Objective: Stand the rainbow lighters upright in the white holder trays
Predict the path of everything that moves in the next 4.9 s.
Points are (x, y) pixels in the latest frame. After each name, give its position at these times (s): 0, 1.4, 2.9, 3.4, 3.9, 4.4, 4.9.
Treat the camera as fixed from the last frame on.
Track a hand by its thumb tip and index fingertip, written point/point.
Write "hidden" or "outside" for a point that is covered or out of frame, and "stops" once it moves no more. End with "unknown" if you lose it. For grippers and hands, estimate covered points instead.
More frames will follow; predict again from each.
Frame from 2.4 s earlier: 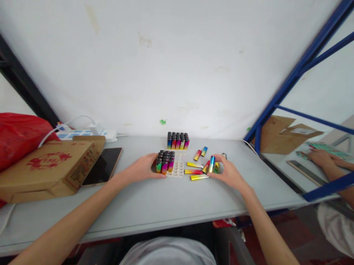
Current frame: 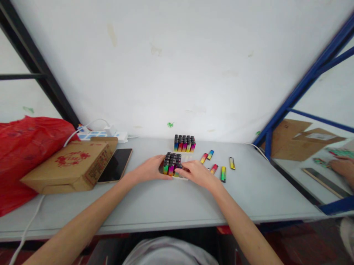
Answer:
red-yellow rainbow lighter: (213, 169) (213, 168) (190, 153) (184, 159) stops
blue-yellow rainbow lighter: (210, 155) (210, 155) (210, 155) (210, 155) (211, 153) (212, 149) (196, 154)
right hand: (176, 172)/(184, 177) (210, 164)/(212, 159) (189, 150)/(187, 154) (181, 161)/(182, 160) (210, 150)/(212, 149) (210, 148)/(209, 147) (191, 151)/(195, 160)

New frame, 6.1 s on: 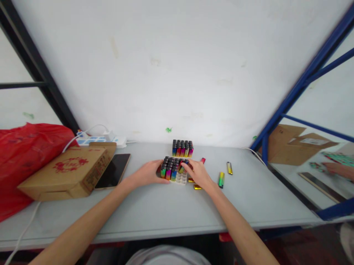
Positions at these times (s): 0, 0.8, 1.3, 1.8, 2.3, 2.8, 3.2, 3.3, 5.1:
gold-yellow rainbow lighter: (197, 172) (197, 172) (197, 172) (202, 160) (200, 161) (198, 162) (196, 162) (194, 161) (181, 170)
right hand: (181, 164)/(185, 170) (192, 159)/(194, 164) (203, 177)/(204, 173) (204, 153)/(202, 153) (196, 155)/(200, 166) (191, 159)/(195, 169) (190, 159)/(195, 168) (190, 159)/(192, 166) (199, 157)/(197, 157)

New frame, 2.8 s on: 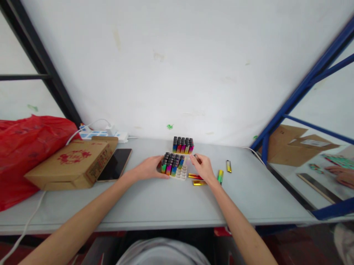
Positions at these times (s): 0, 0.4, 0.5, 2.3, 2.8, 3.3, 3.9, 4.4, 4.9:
gold-yellow rainbow lighter: (197, 158) (196, 158) (194, 158) (180, 166) (180, 166) (180, 166) (180, 166) hidden hidden
red-yellow rainbow lighter: hidden hidden hidden (201, 154) (197, 160) (198, 160) (194, 160) (184, 166) (180, 168)
right hand: (190, 156)/(195, 165) (190, 156)/(194, 164) (190, 156)/(192, 163) (198, 154)/(196, 154) (191, 157)/(197, 166) (191, 157)/(197, 166) (189, 158)/(192, 165) (182, 166)/(187, 172) (197, 156)/(198, 164)

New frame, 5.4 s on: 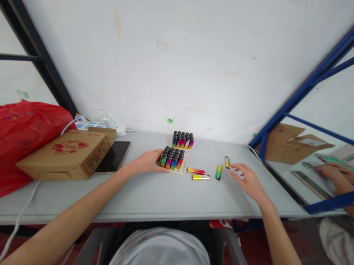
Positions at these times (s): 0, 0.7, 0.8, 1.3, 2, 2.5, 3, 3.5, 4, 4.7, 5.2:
gold-yellow rainbow lighter: (227, 162) (227, 160) (223, 154) (198, 150) (193, 152) (184, 163) (180, 165) stops
green-yellow rainbow lighter: (218, 172) (218, 172) (218, 172) (218, 172) (218, 172) (218, 172) (218, 172) (218, 172) (218, 172) (229, 172) (205, 147)
right hand: (227, 171)/(226, 168) (223, 157)/(226, 157) (218, 151)/(219, 152) (193, 146)/(196, 158) (191, 152)/(191, 158) (184, 160)/(189, 167) (179, 166)/(185, 171) (203, 155)/(203, 159) (215, 156)/(214, 157) (223, 173)/(222, 172) (198, 144)/(199, 153)

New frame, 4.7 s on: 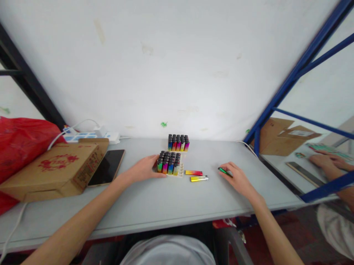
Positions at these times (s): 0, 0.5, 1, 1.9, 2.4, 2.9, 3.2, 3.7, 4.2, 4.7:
green-yellow rainbow lighter: (225, 172) (199, 149) (196, 158) (182, 159) stops
gold-yellow rainbow lighter: (199, 178) (199, 178) (199, 178) (199, 178) (199, 178) (197, 179) (212, 159) (193, 156) stops
right hand: (220, 172)/(220, 171) (193, 146)/(195, 154) (189, 156)/(195, 163) (183, 163)/(183, 165) (208, 171)/(206, 170) (204, 179)/(204, 177) (217, 154)/(215, 153) (188, 153)/(196, 163) stops

